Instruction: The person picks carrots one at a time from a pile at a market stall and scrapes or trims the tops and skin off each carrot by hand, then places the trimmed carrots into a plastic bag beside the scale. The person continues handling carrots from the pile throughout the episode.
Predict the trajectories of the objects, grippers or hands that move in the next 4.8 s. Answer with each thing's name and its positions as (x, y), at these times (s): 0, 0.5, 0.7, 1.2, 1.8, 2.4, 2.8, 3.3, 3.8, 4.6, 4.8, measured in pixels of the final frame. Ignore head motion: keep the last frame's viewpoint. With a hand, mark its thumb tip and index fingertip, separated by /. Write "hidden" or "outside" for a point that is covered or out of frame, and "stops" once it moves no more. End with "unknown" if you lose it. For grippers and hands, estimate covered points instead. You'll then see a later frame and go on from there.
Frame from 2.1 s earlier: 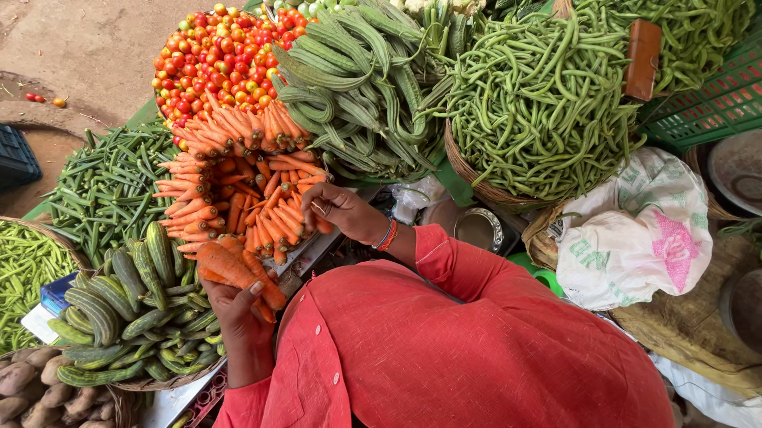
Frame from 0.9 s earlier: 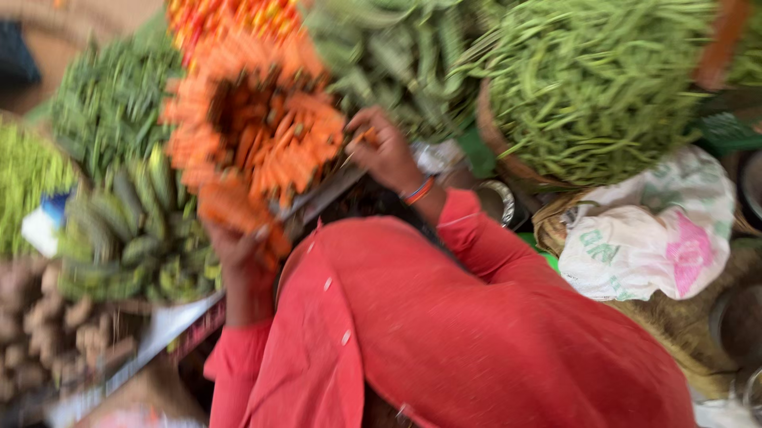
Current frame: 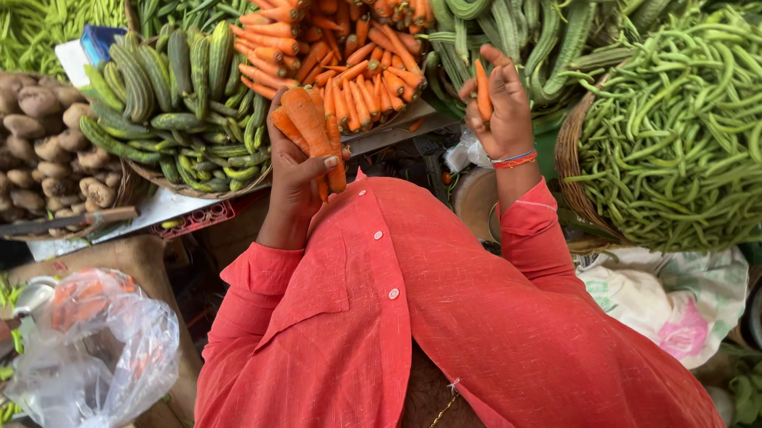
small thin carrot: (482, 90) (402, 82) (396, 80) hidden hidden hidden hidden hidden hidden hidden hidden
thick orange carrot: (306, 121) (269, 147) (256, 155) (288, 139) (339, 108) (382, 95) (386, 95) (403, 88) (372, 120) (425, 44) (418, 48)
long tapered carrot: (317, 113) (279, 134) (266, 141) (290, 133) (317, 124) (313, 117) (309, 113) (299, 110) (283, 109) (268, 117) (263, 127)
short stubby carrot: (288, 127) (251, 156) (239, 165) (268, 147) (279, 132) (291, 118) (287, 116) (278, 117) (263, 119) (245, 124) (239, 133)
slender orange carrot: (335, 157) (304, 177) (294, 183) (319, 173) (345, 164) (334, 152) (335, 146) (336, 140) (327, 129) hidden hidden
left hand: (331, 161)/(283, 90) (303, 180)/(244, 119) (294, 185)/(230, 129) (316, 169)/(264, 116) (334, 133)/(318, 90) (327, 128)/(287, 84) (322, 128)/(281, 81) (320, 132)/(269, 81) (322, 119)/(252, 80) (290, 124)/(235, 89) (278, 128)/(226, 103)
right hand: (500, 73)/(485, 60) (388, 101)/(391, 80) (381, 98)/(389, 87) (378, 94)/(375, 87) (354, 116)/(338, 104) (383, 105)/(398, 85) (391, 101)/(405, 88) (392, 99)/(407, 76) (354, 145)/(364, 119) (405, 61)/(413, 45) (401, 60)/(412, 50)

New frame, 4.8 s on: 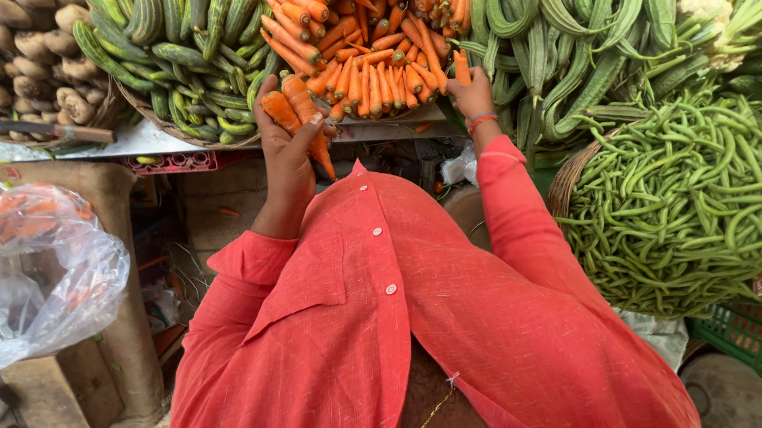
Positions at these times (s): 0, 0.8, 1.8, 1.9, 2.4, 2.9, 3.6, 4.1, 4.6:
thick orange carrot: (462, 69) (389, 78) (472, 67) (473, 73) (486, 91) (512, 117) (525, 115) (512, 116) (484, 128)
long tapered carrot: (305, 112) (331, 110) (398, 57) (402, 63) (415, 89) (428, 114) (444, 129) (434, 134) (432, 127)
short stubby carrot: (281, 112) (307, 105) (262, 91) (250, 92) (294, 114) (331, 161) (350, 184) (325, 163) (336, 155)
left hand: (320, 118)/(275, 78) (325, 106)/(321, 74) (304, 97)/(291, 85) (297, 90)/(277, 75) (325, 99)/(314, 65) (349, 128)/(364, 114) (357, 170)/(388, 145) (359, 149)/(361, 133) (372, 151)/(373, 128)
right hand: (443, 75)/(455, 69) (367, 94)/(359, 62) (451, 75)/(454, 47) (453, 81)/(456, 52) (466, 97)/(468, 74) (492, 115)/(483, 97) (501, 115)/(494, 101) (483, 119)/(481, 102) (447, 134)/(463, 116)

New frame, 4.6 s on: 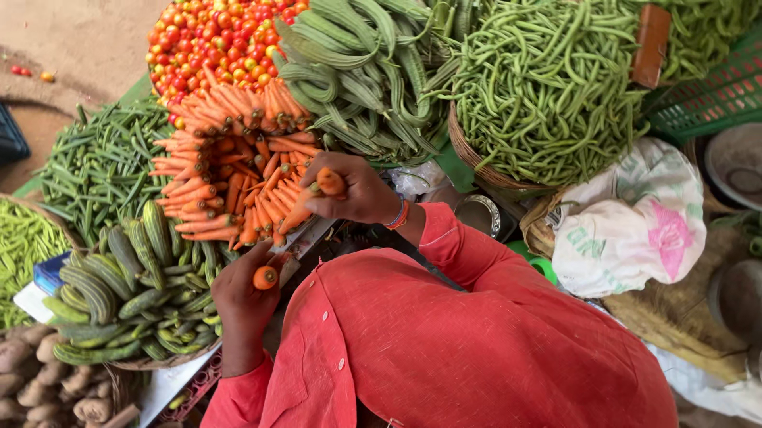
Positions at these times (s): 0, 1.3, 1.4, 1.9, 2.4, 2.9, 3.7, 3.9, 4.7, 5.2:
thick orange carrot: (330, 182) (337, 171) (341, 161) (317, 186) (309, 193) (308, 162) (274, 202) (268, 207) (309, 155) (309, 165)
long tapered carrot: (300, 209) (288, 210) (284, 197) (273, 221) (272, 229) (298, 171) (255, 224) (259, 219) (275, 195) (277, 205)
short stubby carrot: (265, 277) (238, 279) (229, 281) (226, 269) (221, 270) (211, 291) (236, 254) (251, 238) hidden hidden
left hand: (287, 254)/(272, 241) (260, 257)/(249, 258) (249, 258)/(242, 263) (249, 247)/(239, 238) (252, 250)/(237, 247) (232, 270)/(214, 265) (255, 259)/(178, 244) (270, 251)/(207, 226) (250, 251)/(238, 239) (256, 247)/(214, 237)
right hand: (313, 205)/(312, 188) (321, 193)/(310, 177) (325, 183)/(315, 161) (307, 189)/(306, 189) (299, 198)/(293, 200) (293, 173)/(297, 161) (274, 229)/(259, 217) (262, 233)/(251, 217) (294, 162)/(297, 156) (294, 174)/(300, 170)

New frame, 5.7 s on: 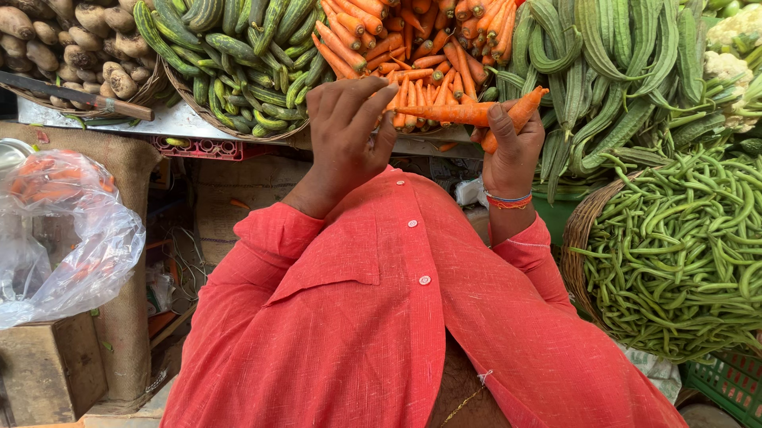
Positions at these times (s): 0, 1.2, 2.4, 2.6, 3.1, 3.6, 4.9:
thick orange carrot: (516, 118) (508, 106) (489, 96) (465, 89) (402, 85) (357, 99) (397, 151)
long tapered carrot: (452, 114) (446, 96) (434, 88) (409, 86) (344, 94) (313, 126) (357, 143)
left hand: (388, 113)/(391, 88) (373, 111)/(373, 89) (318, 122)/(318, 118) (294, 127)/(299, 124) (198, 197)/(205, 199) (203, 184)/(193, 173) (341, 136)/(349, 86)
right hand: (498, 110)/(501, 109) (490, 97)/(493, 97) (470, 88)/(477, 83) (446, 83)/(452, 79) (377, 84)/(388, 76) (337, 108)/(342, 89) (369, 162)/(378, 144)

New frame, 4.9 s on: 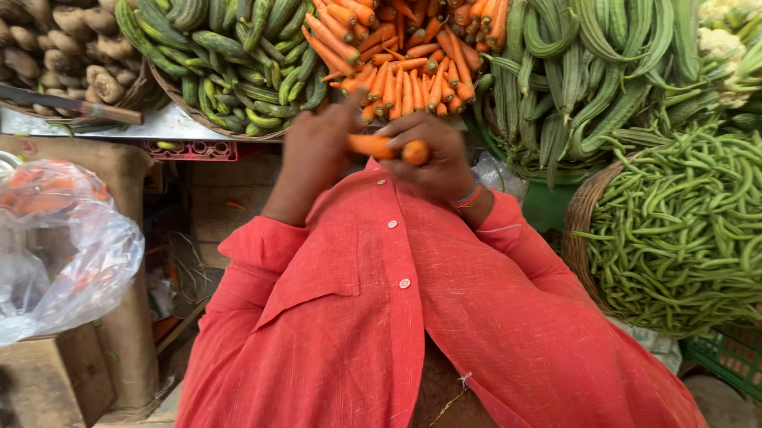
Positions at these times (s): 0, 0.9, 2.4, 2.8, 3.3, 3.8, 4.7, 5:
thick orange carrot: (414, 152) (407, 125) (430, 98) (428, 94) (422, 113) (420, 122) (419, 135) (421, 138)
long tapered carrot: (371, 145) (383, 123) hidden hidden hidden hidden hidden hidden
left hand: (352, 137)/(360, 87) (367, 125)/(377, 100) (308, 127)/(294, 101) (389, 109)/(388, 73) (399, 110)/(400, 92) (405, 135)/(407, 103) (404, 137)/(391, 119) (407, 139)/(394, 124)
right hand: (386, 164)/(395, 147) (385, 150)/(393, 116) (421, 89)/(421, 76) (408, 109)/(426, 77) (416, 124)/(420, 91) (432, 122)/(427, 107) (404, 153)/(410, 114) (410, 154)/(409, 118)

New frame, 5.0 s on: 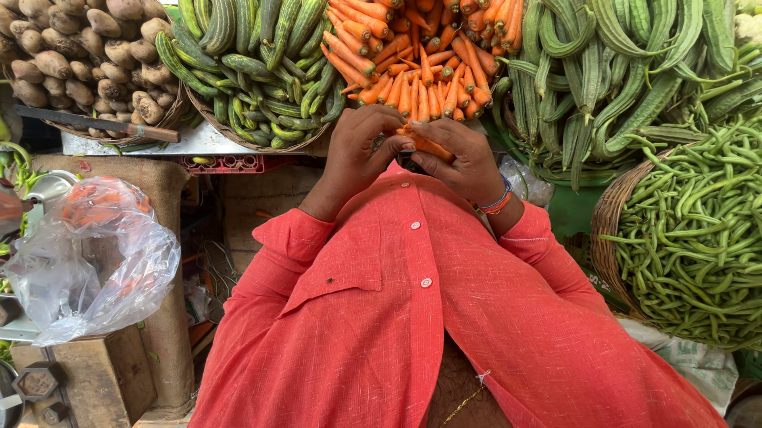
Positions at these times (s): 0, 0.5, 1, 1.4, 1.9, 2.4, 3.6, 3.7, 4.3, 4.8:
thick orange carrot: (426, 143) (419, 138) (421, 146) (422, 149) (417, 135) (426, 147) (433, 166) (433, 168) (425, 177) (427, 153)
left hand: (412, 144)/(399, 130) (423, 151)/(411, 127) (430, 150)/(419, 134) (432, 154)/(421, 135) (405, 133)/(402, 109) (397, 147)/(409, 97) (389, 160)/(351, 74) (397, 164)/(360, 79) (391, 175)/(379, 108) (367, 157)/(356, 84)
right hand: (416, 159)/(413, 123) (409, 164)/(419, 102) (434, 134)/(431, 99) (442, 121)/(430, 108) (415, 163)/(433, 102) (432, 164)/(435, 120) (441, 182)/(441, 146) (439, 188)/(433, 155) (427, 199)/(421, 163) (442, 173)/(438, 138)

